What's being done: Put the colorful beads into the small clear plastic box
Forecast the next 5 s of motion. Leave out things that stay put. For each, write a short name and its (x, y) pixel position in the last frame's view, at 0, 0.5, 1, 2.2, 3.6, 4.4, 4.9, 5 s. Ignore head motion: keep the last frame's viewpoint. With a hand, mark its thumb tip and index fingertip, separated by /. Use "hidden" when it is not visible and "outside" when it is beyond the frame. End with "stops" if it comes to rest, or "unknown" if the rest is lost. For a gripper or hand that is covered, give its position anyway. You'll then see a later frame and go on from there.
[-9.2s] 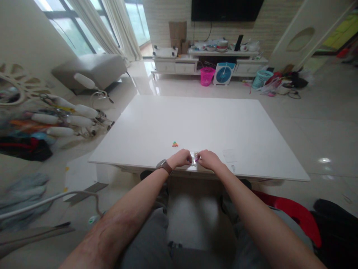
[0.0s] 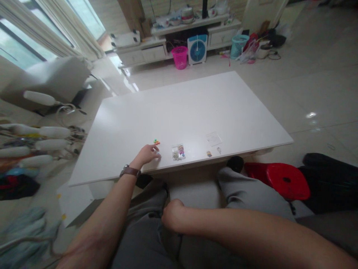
small blue-purple bead: hidden (161, 155) hidden (165, 138) (168, 134) (165, 136) (163, 137) (162, 136)
left hand: (159, 155)/(158, 153) (162, 157)/(162, 155) (161, 156)/(160, 157) (167, 141)/(167, 139) (167, 135)/(169, 134) (166, 136)/(165, 134) stops

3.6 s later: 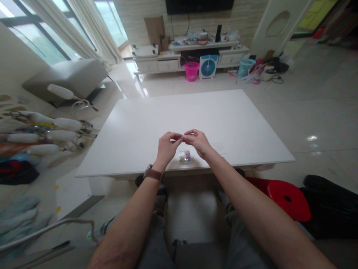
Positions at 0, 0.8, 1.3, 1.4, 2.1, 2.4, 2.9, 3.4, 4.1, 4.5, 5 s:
small blue-purple bead: (182, 138) (180, 140) (178, 140) (177, 139) (175, 140) (175, 140) (178, 141) (179, 142) (181, 144) hidden hidden
left hand: (182, 139)/(183, 138) (180, 140)/(180, 138) (179, 140)/(179, 139) (178, 140)/(178, 138) (175, 140)/(175, 139) (176, 140)/(176, 140) (178, 142)/(178, 141) (179, 142)/(179, 141) (180, 146)/(182, 143) (183, 148)/(184, 144) (179, 148)/(182, 143)
right hand: (182, 136)/(186, 135) (184, 139)/(184, 138) (186, 158)/(185, 159) (186, 157)/(185, 158) (185, 158)/(186, 159) (186, 157)/(187, 158) (189, 162)/(187, 162) (189, 160)/(187, 161) (181, 143)/(181, 147) (184, 147)/(184, 146) (188, 159)/(186, 159)

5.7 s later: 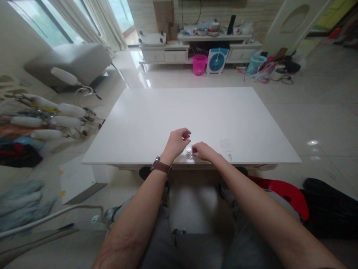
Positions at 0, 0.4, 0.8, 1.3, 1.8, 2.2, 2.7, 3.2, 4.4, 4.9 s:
cluster of green and orange beads: (173, 138) (173, 138) (173, 138) (173, 138) (173, 138) (173, 138) (173, 138) (173, 138) (179, 140) (180, 141)
left hand: (189, 140)/(192, 136) (189, 140)/(192, 136) (189, 140)/(192, 136) (193, 140)/(195, 137) (197, 143)/(199, 136) (187, 142)/(193, 137) (174, 138)/(176, 136) (168, 145)/(170, 139) (178, 142)/(178, 142) (175, 148)/(175, 139)
right hand: (194, 154)/(193, 154) (196, 154)/(193, 155) (195, 153)/(194, 154) (193, 136)/(193, 138) (196, 141)/(196, 139) (197, 151)/(195, 150) (197, 152)/(195, 152) (199, 152)/(197, 152) (209, 170)/(204, 168) (206, 169)/(201, 168)

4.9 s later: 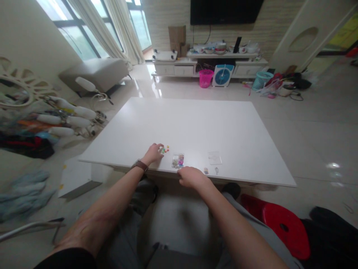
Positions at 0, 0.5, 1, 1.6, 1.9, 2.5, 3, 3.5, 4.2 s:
small clear plastic box: (178, 161) (178, 161) (178, 161) (178, 161) (178, 161) (183, 164) stops
cluster of green and orange beads: (164, 149) (164, 150) (168, 151) (166, 156) (166, 157) (166, 157) (167, 157) hidden hidden
left hand: (162, 155)/(164, 147) (164, 154)/(167, 147) (169, 154)/(171, 152) (164, 160)/(168, 156) (160, 157)/(163, 154) (165, 159)/(167, 160) (166, 159)/(168, 160) (178, 158)/(177, 158) (170, 162)/(175, 155)
right hand: (182, 181)/(180, 178) (179, 182)/(177, 180) (179, 182)/(177, 179) (179, 179)/(177, 175) (180, 182)/(176, 174) (182, 178)/(180, 172) (184, 175)/(184, 172) (180, 156)/(178, 157) (178, 158)/(177, 160)

